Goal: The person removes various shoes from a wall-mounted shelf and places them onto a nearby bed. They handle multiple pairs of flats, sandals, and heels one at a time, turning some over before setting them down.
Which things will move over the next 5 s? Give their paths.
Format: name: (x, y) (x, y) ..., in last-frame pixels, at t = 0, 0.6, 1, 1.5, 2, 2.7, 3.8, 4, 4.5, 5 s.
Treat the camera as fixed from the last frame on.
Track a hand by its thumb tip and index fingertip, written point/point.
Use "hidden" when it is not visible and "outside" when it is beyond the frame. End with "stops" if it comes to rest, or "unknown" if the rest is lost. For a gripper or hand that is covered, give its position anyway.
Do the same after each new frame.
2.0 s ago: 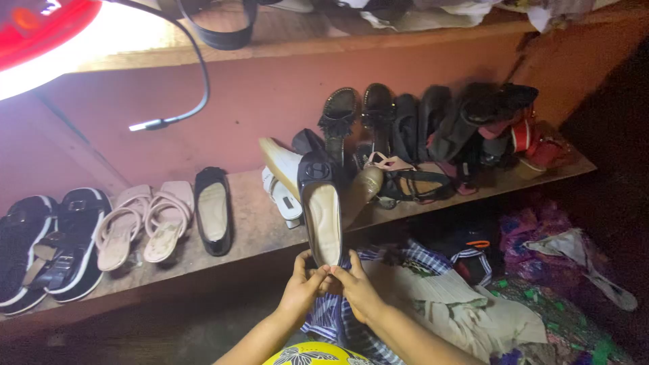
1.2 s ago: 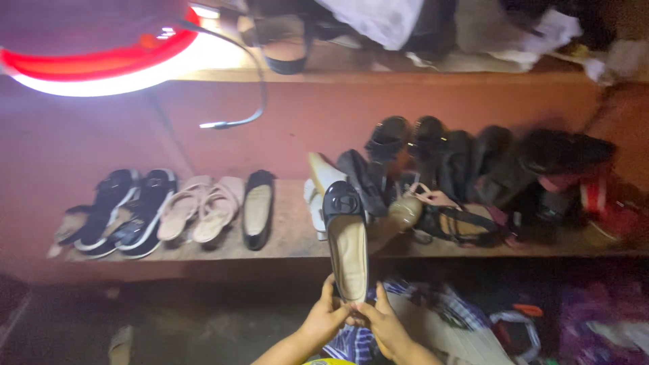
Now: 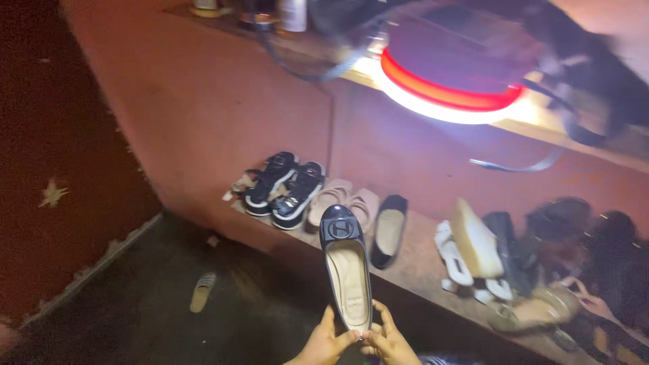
glossy black ballet flat with round emblem: (346, 269) (203, 258) (140, 289) (126, 316) (158, 310) outside outside outside outside outside
left hand: (355, 332)/(345, 300) (224, 311)/(216, 286) (165, 331)/(178, 317) (134, 361)/(152, 350) outside outside outside outside outside outside
right hand: (365, 333)/(372, 304) (239, 310)/(243, 281) (180, 316)/(187, 301) (142, 333)/(135, 332) (171, 356)/(162, 325) (164, 362)/(164, 347) outside outside outside outside

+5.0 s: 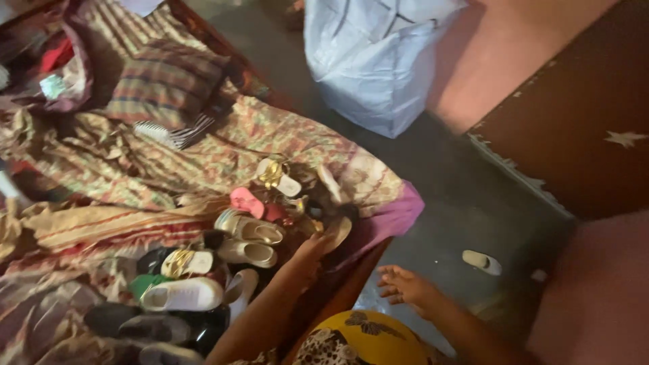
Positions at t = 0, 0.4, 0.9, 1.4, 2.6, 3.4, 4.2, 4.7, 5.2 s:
glossy black ballet flat with round emblem: (337, 230) (314, 233) (313, 241) stops
left hand: (328, 236)/(333, 232) (314, 246)/(320, 243) (344, 238)/(357, 240) (440, 275)/(449, 282) outside outside outside outside outside
right hand: (387, 276)/(380, 274) (363, 276)/(358, 271) (377, 283)/(370, 275) (471, 323)/(460, 311) outside outside outside outside outside

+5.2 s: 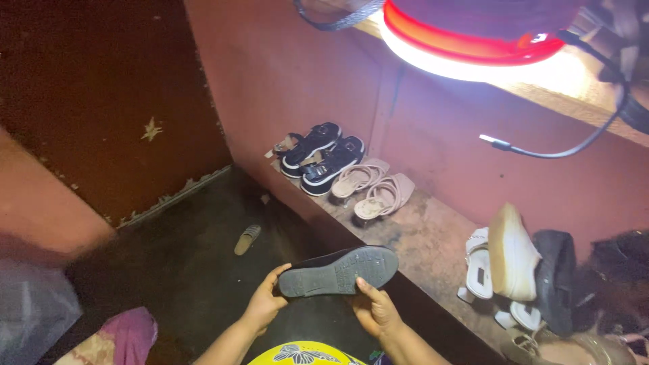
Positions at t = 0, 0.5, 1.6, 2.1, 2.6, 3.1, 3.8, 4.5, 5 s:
black ballet flat with cream insole: (337, 273) (331, 275) (282, 284) (267, 260) (210, 254) (153, 314) outside (102, 359) outside
left hand: (290, 301)/(290, 267) (280, 273)/(294, 284) (229, 300)/(239, 288) (224, 275)/(239, 277) (177, 290)/(180, 282) (154, 351)/(149, 349) outside outside (77, 334)/(86, 326)
right hand: (360, 281)/(354, 270) (360, 274)/(353, 261) (313, 270)/(313, 257) (280, 233)/(277, 226) (220, 207)/(212, 215) (200, 237)/(190, 248) (167, 256)/(171, 270) (170, 245)/(171, 259) (169, 248)/(167, 263)

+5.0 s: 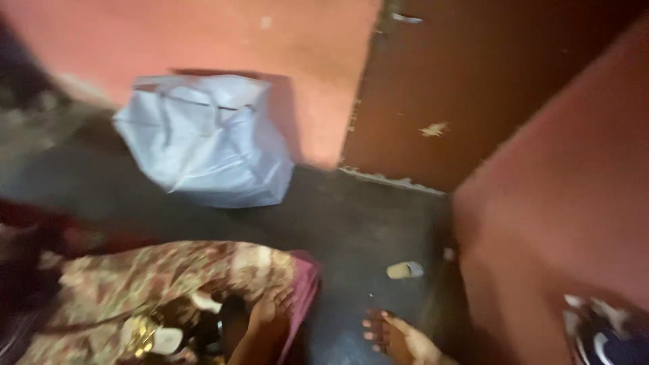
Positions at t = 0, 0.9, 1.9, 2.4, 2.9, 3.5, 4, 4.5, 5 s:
left hand: (275, 288)/(282, 284) (334, 292)/(340, 284) outside unknown
right hand: (387, 314)/(370, 315) outside/(453, 361) outside outside outside outside outside outside outside

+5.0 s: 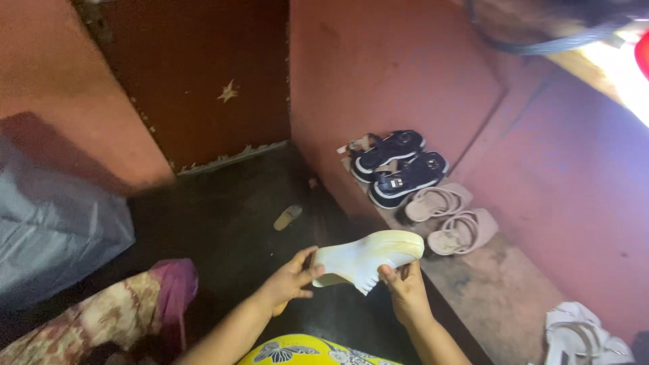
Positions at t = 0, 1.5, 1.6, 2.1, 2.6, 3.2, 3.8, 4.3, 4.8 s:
white sneaker with cream sole: (366, 259) (202, 270) (199, 277) outside outside outside outside outside outside
left hand: (320, 269)/(318, 252) (184, 313)/(163, 293) (182, 321)/(165, 306) outside outside outside outside outside (115, 351)/(135, 335)
right hand: (382, 266)/(390, 245) (245, 234)/(244, 244) (243, 234)/(244, 244) (202, 278)/(201, 285) (143, 323)/(143, 331) (183, 313)/(185, 316) (197, 304)/(198, 309) (206, 302)/(205, 304) (247, 283)/(241, 282)

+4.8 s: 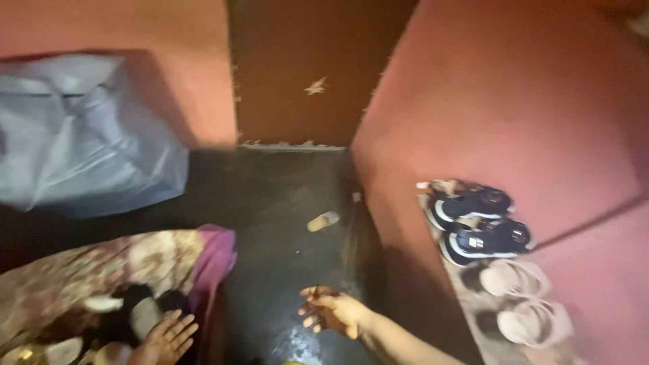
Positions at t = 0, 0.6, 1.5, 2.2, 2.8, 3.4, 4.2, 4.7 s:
left hand: (165, 315)/(184, 304) (339, 283)/(352, 285) outside outside outside outside outside outside
right hand: (311, 299)/(303, 295) outside/(489, 351) outside outside outside outside outside outside

